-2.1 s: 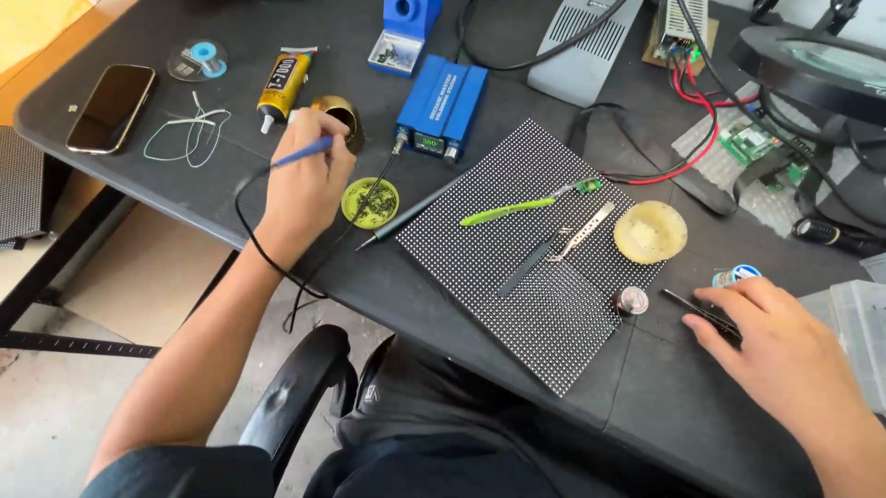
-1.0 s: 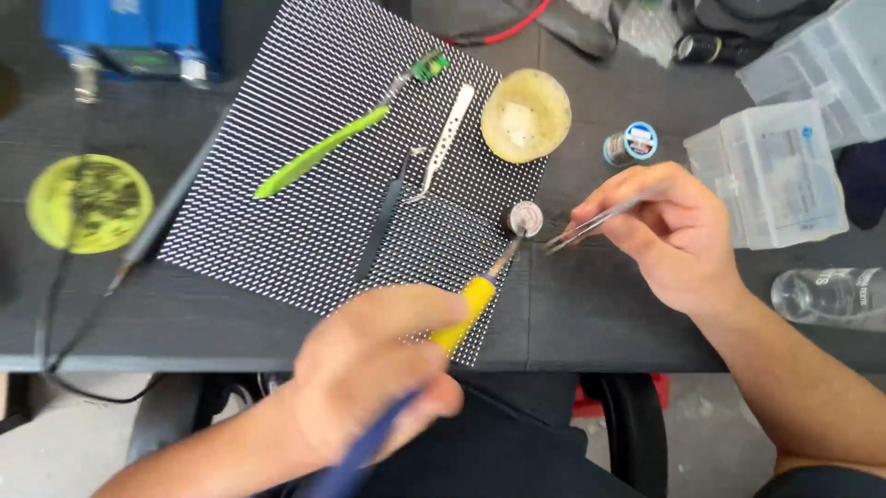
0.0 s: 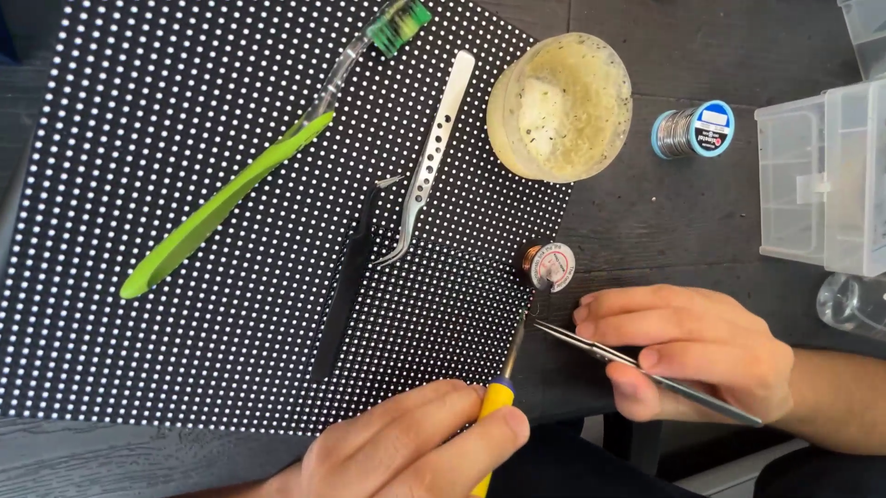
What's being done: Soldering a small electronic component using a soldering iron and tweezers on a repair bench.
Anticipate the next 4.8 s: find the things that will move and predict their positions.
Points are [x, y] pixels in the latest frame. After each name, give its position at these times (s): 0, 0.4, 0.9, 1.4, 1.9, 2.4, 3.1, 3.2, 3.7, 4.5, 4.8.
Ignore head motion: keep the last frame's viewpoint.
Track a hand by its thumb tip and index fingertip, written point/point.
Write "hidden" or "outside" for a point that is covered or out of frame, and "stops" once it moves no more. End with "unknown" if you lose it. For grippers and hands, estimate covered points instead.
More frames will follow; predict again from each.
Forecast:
yellow and blue soldering iron: [486, 450] [492, 438] [494, 435] [493, 435] [494, 437] [497, 442] [520, 423] [520, 420] [515, 417] stops
straight metal tweezers: [647, 372] [642, 366] [645, 358] [645, 356] [643, 356] [659, 386] [655, 376] [654, 374] [651, 373] [647, 368] [646, 368]
left hand: [493, 439]/[516, 409] [489, 421]/[521, 404] [492, 421]/[522, 406] [487, 427]/[523, 409] [500, 425]/[520, 408] [498, 435]/[523, 412] [513, 420]/[552, 400] [515, 421]/[551, 399] [517, 413]/[543, 393] stops
right hand: [619, 375]/[653, 359] [612, 364]/[628, 360] [619, 350]/[628, 359] [618, 348]/[622, 349] [623, 360]/[633, 342] [632, 394]/[648, 370] [640, 368]/[641, 347] [639, 367]/[640, 347] [634, 362]/[636, 343] [631, 357]/[632, 341] [628, 354]/[632, 340]

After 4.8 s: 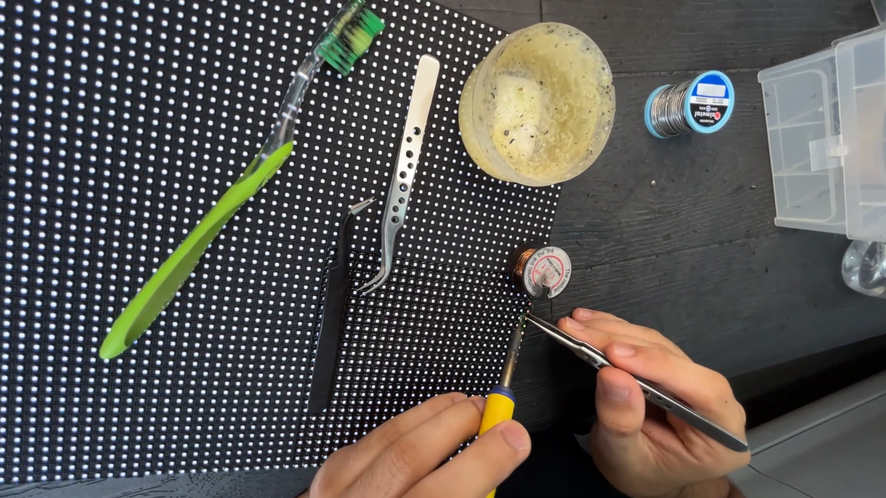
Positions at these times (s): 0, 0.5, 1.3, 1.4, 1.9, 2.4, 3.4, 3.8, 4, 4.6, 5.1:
right hand: [616, 368]/[622, 351] [617, 369]/[619, 350] [612, 370]/[614, 351] [612, 370]/[614, 351] [609, 371]/[612, 352] [610, 366]/[612, 351] [608, 365]/[604, 353] stops

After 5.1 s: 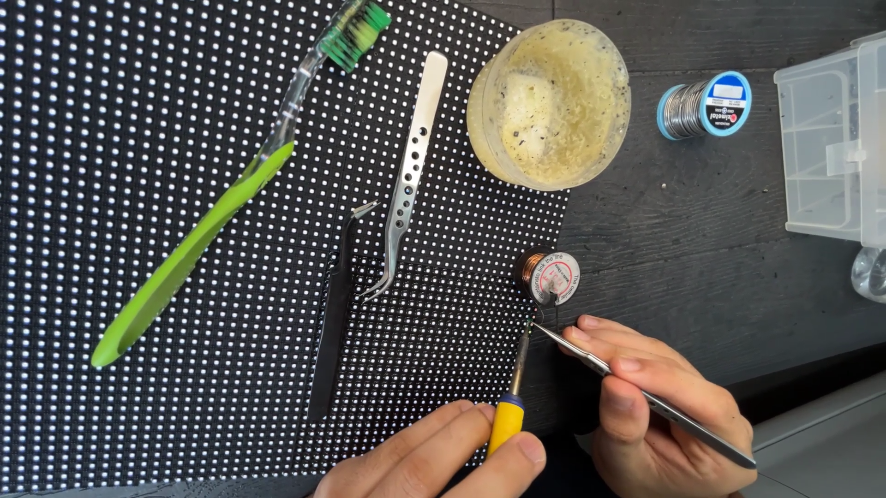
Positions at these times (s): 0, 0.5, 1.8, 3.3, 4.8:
yellow and blue soldering iron: [498, 458] [499, 458] [497, 460] [494, 465] outside
straight metal tweezers: [644, 394] [643, 395] [641, 394] [643, 393] outside
left hand: [521, 462]/[533, 438] [523, 455]/[533, 437] [522, 452]/[533, 439] [522, 459]/[531, 451] outside
right hand: [621, 380]/[620, 365] [620, 382]/[619, 367] [619, 381]/[618, 366] [621, 381]/[620, 366] outside/[853, 491]

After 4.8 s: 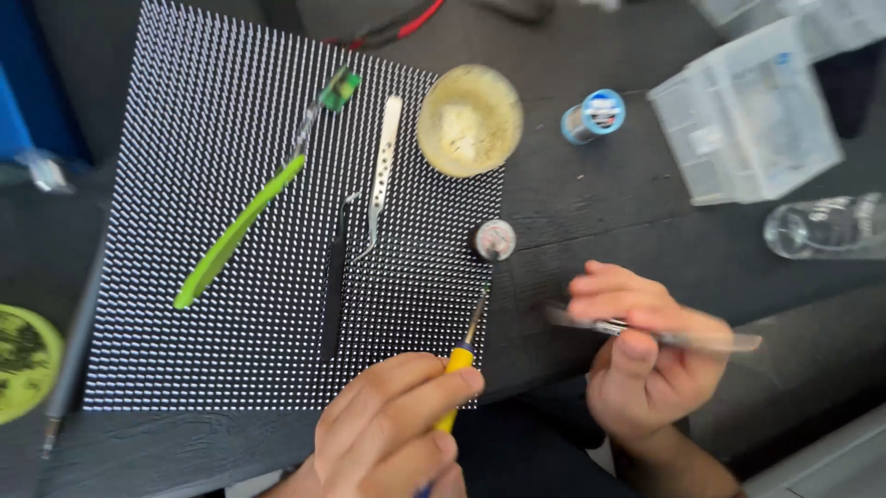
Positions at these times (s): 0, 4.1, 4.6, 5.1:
yellow and blue soldering iron: [446, 412] [397, 484] [390, 490] outside
straight metal tweezers: [653, 332] [571, 246] stops
left hand: [454, 450]/[429, 456] [424, 495]/[401, 483] outside/[396, 487] outside

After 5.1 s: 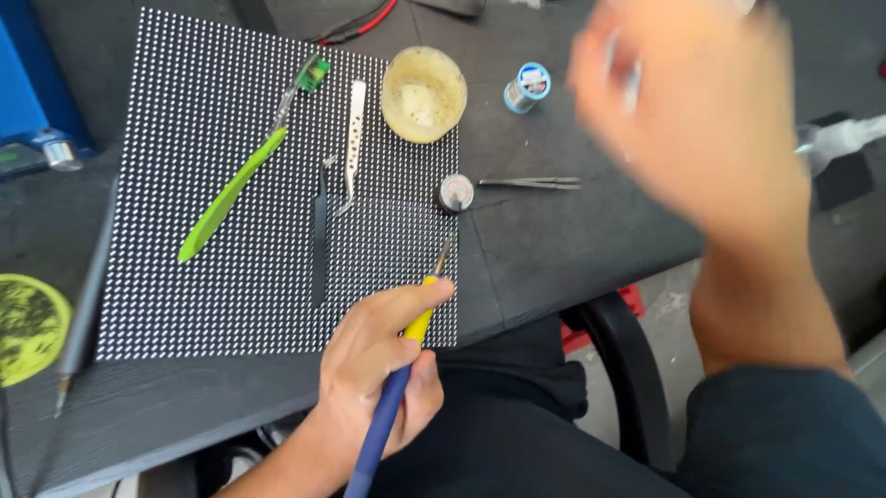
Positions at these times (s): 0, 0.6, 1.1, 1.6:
yellow and blue soldering iron: [406, 354] [422, 288] [419, 264] [423, 272]
straight metal tweezers: [530, 183] [528, 181] [579, 137] [516, 190]
left hand: [424, 359]/[413, 360] [431, 300]/[417, 317] [415, 264]/[442, 252] [425, 260]/[443, 253]
right hand: [600, 39]/[624, 76] [555, 173]/[558, 172] [586, 191]/[575, 164] [500, 200]/[520, 192]

